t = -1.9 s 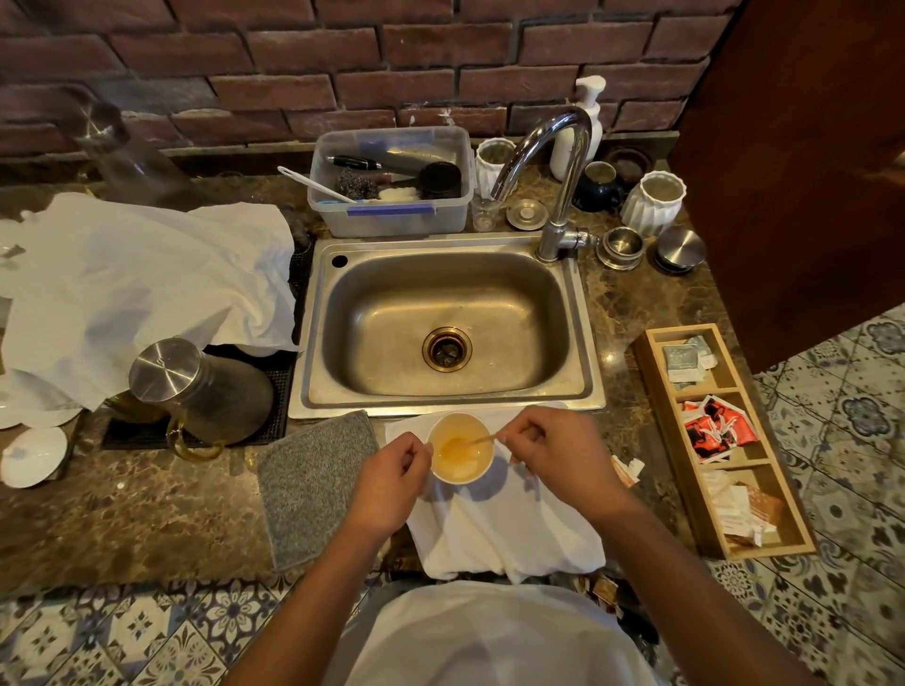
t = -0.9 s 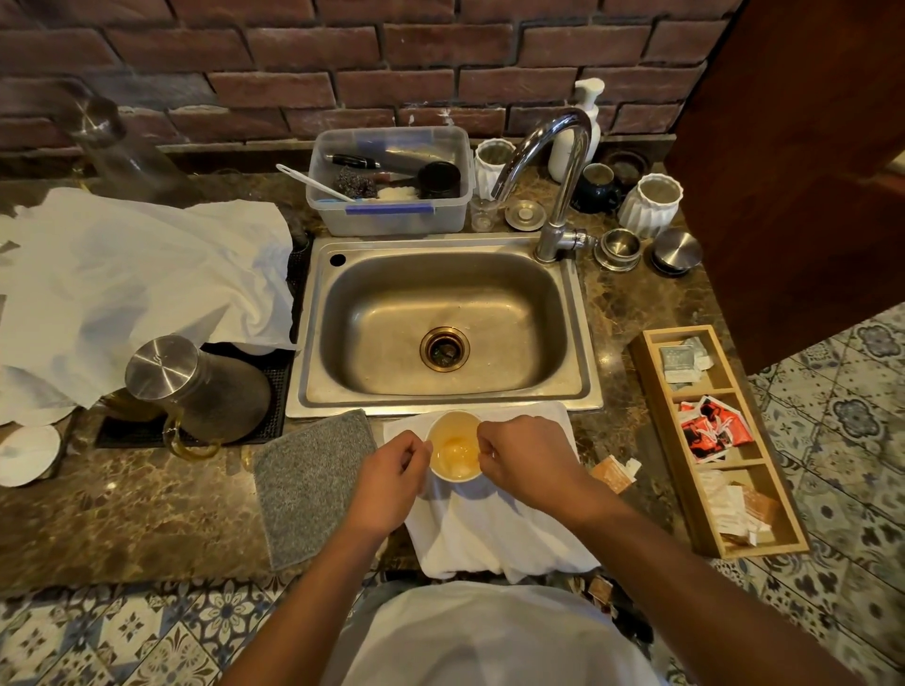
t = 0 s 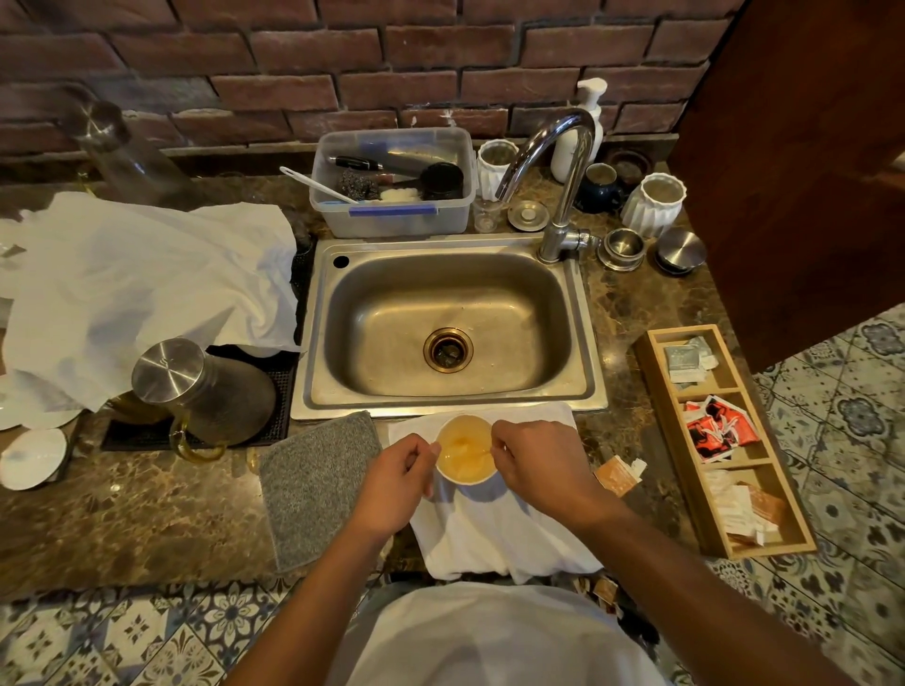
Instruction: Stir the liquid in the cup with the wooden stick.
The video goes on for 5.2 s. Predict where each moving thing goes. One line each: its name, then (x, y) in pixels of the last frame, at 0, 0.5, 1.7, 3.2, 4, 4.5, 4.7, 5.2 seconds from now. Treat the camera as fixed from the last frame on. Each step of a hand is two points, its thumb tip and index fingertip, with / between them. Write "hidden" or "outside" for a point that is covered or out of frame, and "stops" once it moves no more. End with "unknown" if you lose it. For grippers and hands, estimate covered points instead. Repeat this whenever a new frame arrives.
wooden stir stick: (484, 451) (475, 437) (480, 452) (469, 457) (473, 448) (475, 443) (464, 439) (480, 462)
right hand: (490, 439)/(496, 439) (479, 425)/(485, 425) (492, 440)/(495, 432) (477, 440)/(487, 442) (457, 445)/(468, 438) (484, 428)/(489, 410) (466, 424)/(479, 412) (486, 444)/(492, 432)

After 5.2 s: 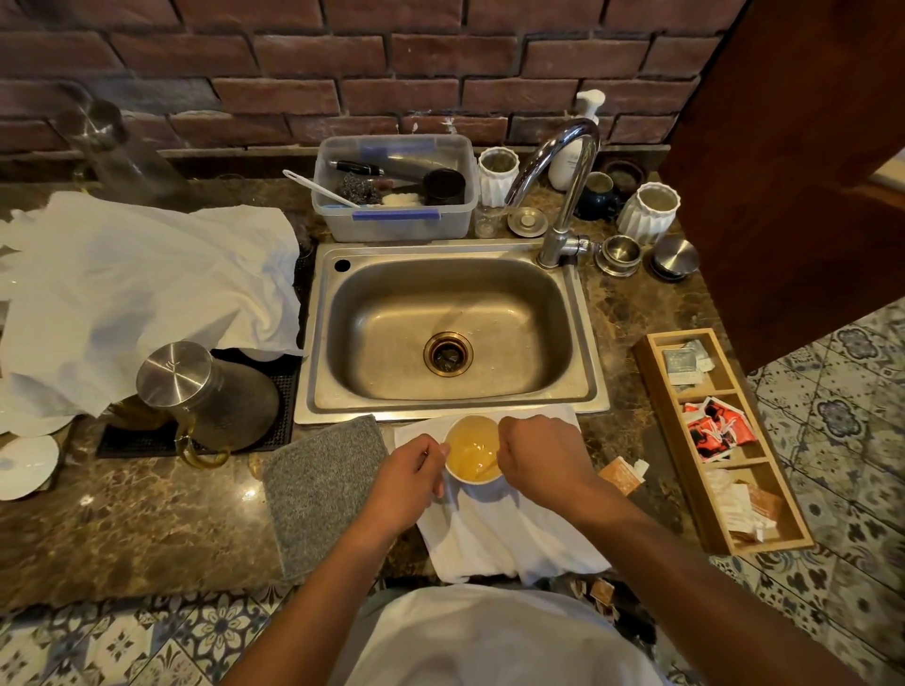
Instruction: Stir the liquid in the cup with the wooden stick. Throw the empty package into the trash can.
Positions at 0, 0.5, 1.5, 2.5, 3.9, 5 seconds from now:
wooden stir stick: (491, 464) (469, 445) (530, 460) (540, 441) (540, 466) (540, 466)
left hand: (444, 443)/(441, 473) (445, 442)/(442, 472) (444, 443)/(440, 473) (442, 445)/(442, 475) (485, 414)/(472, 401) (637, 471)/(640, 448)
right hand: (497, 445)/(502, 434) (472, 433)/(483, 415) (552, 457)/(562, 469) (568, 480)/(563, 493) (590, 476)/(596, 506) (629, 487)/(648, 483)

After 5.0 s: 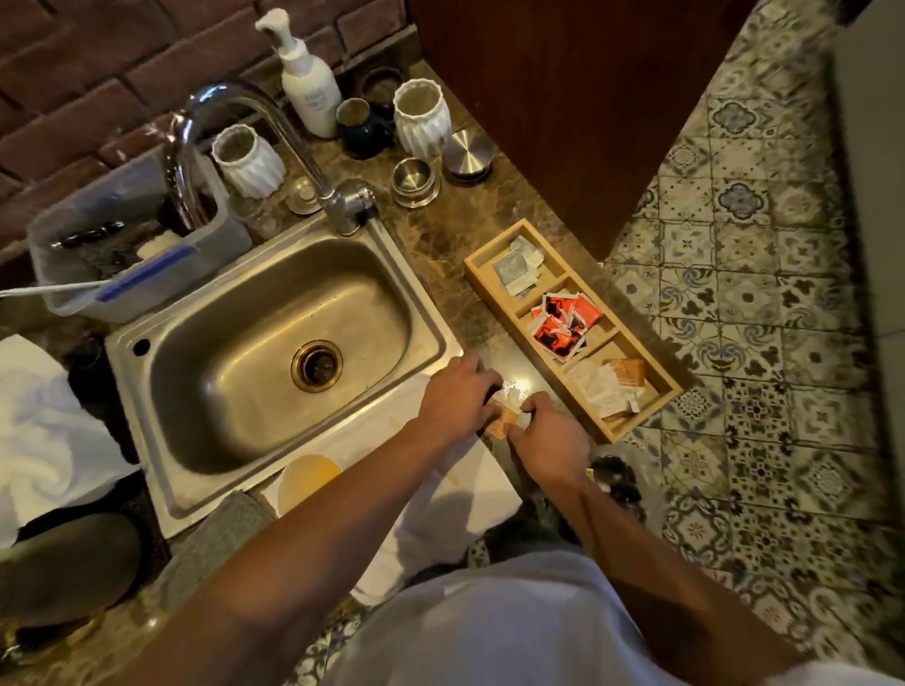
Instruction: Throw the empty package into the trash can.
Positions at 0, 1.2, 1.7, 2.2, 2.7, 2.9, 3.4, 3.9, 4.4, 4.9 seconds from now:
empty orange packet: (503, 420) (483, 411) (478, 415) (474, 429) (442, 503) (464, 532) (565, 556) (622, 538) (620, 523) (585, 503)
small white wrapper scrap: (522, 416) (517, 397) (516, 399) (523, 425) (500, 504) (523, 544) (638, 591) (692, 556) (656, 544) (611, 523)
left hand: (503, 407)/(501, 380) (477, 407)/(471, 395) (472, 412)/(464, 397) (470, 425)/(457, 432) (438, 497)/(432, 507) (458, 527)/(445, 539) (559, 555)/(554, 563) (615, 535)/(614, 547) (612, 516)/(617, 528) (577, 498)/(578, 511)
right hand: (508, 422)/(524, 408) (513, 404)/(522, 384) (514, 404)/(518, 412) (527, 413)/(528, 427) (496, 501)/(495, 514) (522, 540)/(519, 554) (626, 583)/(620, 601) (678, 555)/(678, 571) (661, 537)/(650, 551) (617, 519)/(608, 529)

